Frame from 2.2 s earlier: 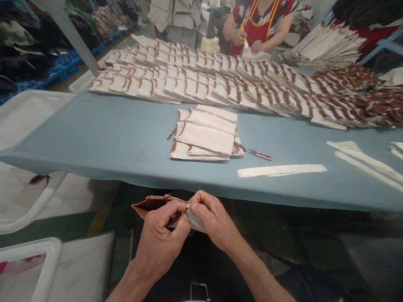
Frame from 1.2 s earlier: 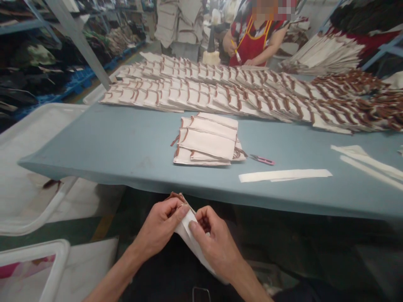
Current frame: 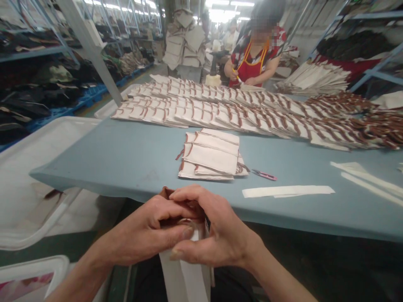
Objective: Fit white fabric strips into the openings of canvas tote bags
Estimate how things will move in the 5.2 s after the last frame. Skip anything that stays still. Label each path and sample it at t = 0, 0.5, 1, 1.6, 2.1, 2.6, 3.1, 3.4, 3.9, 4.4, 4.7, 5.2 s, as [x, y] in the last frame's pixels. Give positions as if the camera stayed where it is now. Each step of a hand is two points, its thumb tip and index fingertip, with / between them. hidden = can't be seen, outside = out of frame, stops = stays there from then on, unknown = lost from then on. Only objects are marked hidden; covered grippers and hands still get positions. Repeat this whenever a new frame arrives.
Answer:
canvas tote bag with brown lining: [178, 267] [188, 259] [185, 260] [181, 259] [185, 274] [190, 242] [183, 252] [188, 259] [199, 257] [199, 251] [195, 253] [190, 258]
white fabric strip: [193, 277] [199, 270] [198, 268] [191, 273] [192, 288] [192, 296] [158, 265] hidden hidden hidden hidden hidden
left hand: [190, 229]/[199, 235] [191, 225]/[199, 233] [185, 232]/[193, 238] [184, 237]/[161, 245] [201, 276]/[170, 256] [182, 275]/[157, 281] [158, 219]/[140, 236] [178, 211]/[177, 208] [196, 217]/[201, 225] [206, 219]/[198, 226] [200, 222]/[199, 231] [200, 225]/[192, 237]
right hand: [165, 246]/[170, 202] [189, 241]/[215, 240] [195, 228]/[220, 244] [197, 231]/[204, 247] [193, 253]/[202, 259] [194, 266]/[203, 270] [208, 229]/[214, 237] [201, 232]/[219, 232] [208, 225]/[224, 225] [208, 222]/[219, 218] [205, 223]/[210, 220] [197, 234]/[207, 227]

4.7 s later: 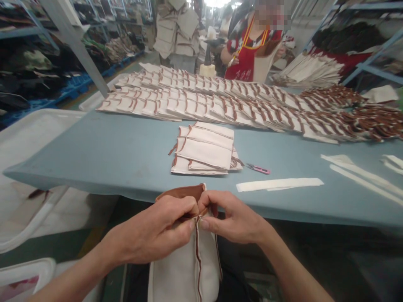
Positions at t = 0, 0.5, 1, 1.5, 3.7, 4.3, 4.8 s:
canvas tote bag with brown lining: [186, 256] [180, 262] [176, 263] [177, 269] [175, 275] [173, 283] [165, 281]
left hand: [191, 222]/[190, 232] [191, 227]/[182, 240] [186, 221]/[182, 238] [195, 224]/[178, 231] [169, 235]/[170, 247] [165, 241]/[182, 242] [180, 244]/[161, 260]
right hand: [197, 223]/[203, 219] [188, 235]/[199, 227] [186, 227]/[200, 228] [188, 222]/[202, 227] [190, 236]/[189, 248] [182, 239]/[198, 248] [182, 247]/[197, 257]

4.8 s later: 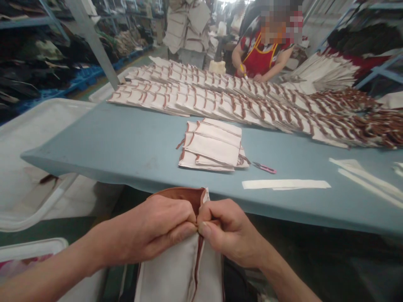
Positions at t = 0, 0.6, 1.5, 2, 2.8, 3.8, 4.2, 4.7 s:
canvas tote bag with brown lining: [183, 258] [180, 252] [193, 252] [200, 250] [187, 254] [202, 256] [208, 257] [206, 256]
left hand: [196, 226]/[178, 240] [190, 228]/[177, 225] [206, 219]/[178, 227] [224, 246]/[192, 265] [168, 215]/[148, 230] [204, 225]/[198, 231] [201, 223]/[198, 234] [200, 224]/[194, 235]
right hand: [197, 230]/[211, 241] [203, 220]/[204, 234] [209, 217]/[208, 229] [211, 226]/[215, 231] [228, 216]/[229, 222] [207, 214]/[214, 222] [211, 226]/[216, 224] [212, 220]/[213, 231]

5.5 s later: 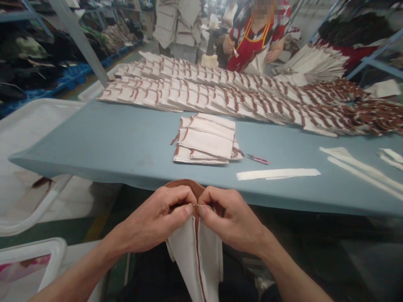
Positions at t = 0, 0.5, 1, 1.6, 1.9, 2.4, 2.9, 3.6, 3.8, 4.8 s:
canvas tote bag with brown lining: [195, 243] [200, 246] [200, 237] [203, 231] [204, 232] [201, 237] [203, 241] [208, 215] [215, 197] [229, 205]
left hand: [193, 207]/[190, 221] [186, 208]/[182, 216] [192, 201]/[187, 215] [189, 205]/[203, 207] [192, 206]/[197, 211] [198, 209]/[182, 223] [199, 210]/[196, 219] [194, 189]/[183, 202] [208, 181]/[200, 190] [245, 181]/[244, 178]
right hand: [201, 208]/[205, 218] [200, 210]/[203, 212] [207, 207]/[212, 212] [206, 203]/[207, 207] [212, 208]/[212, 215] [214, 212]/[208, 218] [213, 213]/[212, 211] [214, 184]/[214, 183] [245, 177]/[249, 176] [259, 170]/[256, 177]

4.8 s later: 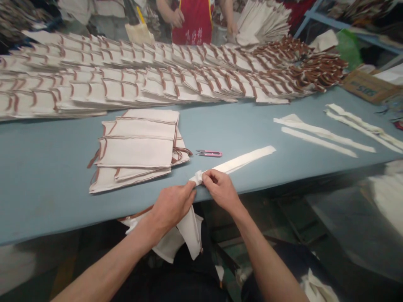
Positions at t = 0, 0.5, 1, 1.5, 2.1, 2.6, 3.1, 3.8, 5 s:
canvas tote bag with brown lining: [173, 237] [178, 234] [173, 236] [173, 235] [168, 237] [143, 288] outside outside hidden
white fabric strip: [234, 163] [233, 166] [235, 161] [256, 151] [276, 128] [149, 195] [92, 223] outside [100, 241]
left hand: [192, 194]/[193, 188] [191, 191]/[191, 188] [196, 198]/[198, 187] [195, 197]/[198, 186] [194, 192]/[194, 180] [172, 247]/[186, 219] [4, 264]/[76, 230] [37, 294]/[71, 294] unknown
right hand: [203, 177]/[203, 185] [222, 170]/[221, 179] [244, 155]/[240, 161] [290, 123]/[283, 125] [308, 100]/[307, 106] [140, 173]/[160, 175] [93, 206]/[117, 211] outside [97, 246]/[115, 253]

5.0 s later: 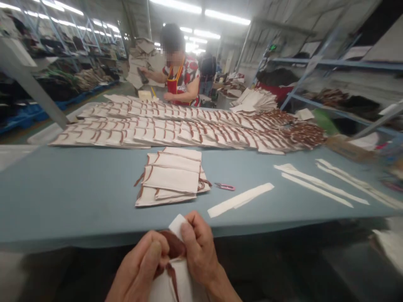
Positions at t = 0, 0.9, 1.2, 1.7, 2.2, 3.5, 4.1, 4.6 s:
canvas tote bag with brown lining: hidden outside [127, 287] [121, 292] [133, 275] [128, 289] outside outside
white fabric strip: [178, 226] [166, 229] [141, 288] [149, 276] [155, 263] [150, 279] [151, 295] outside
right hand: [183, 225]/[182, 238] [165, 228]/[169, 240] [145, 280]/[151, 296] [144, 267]/[154, 282] [150, 255]/[157, 269] [148, 255]/[157, 274] [144, 295]/outside [167, 272]/[167, 252]

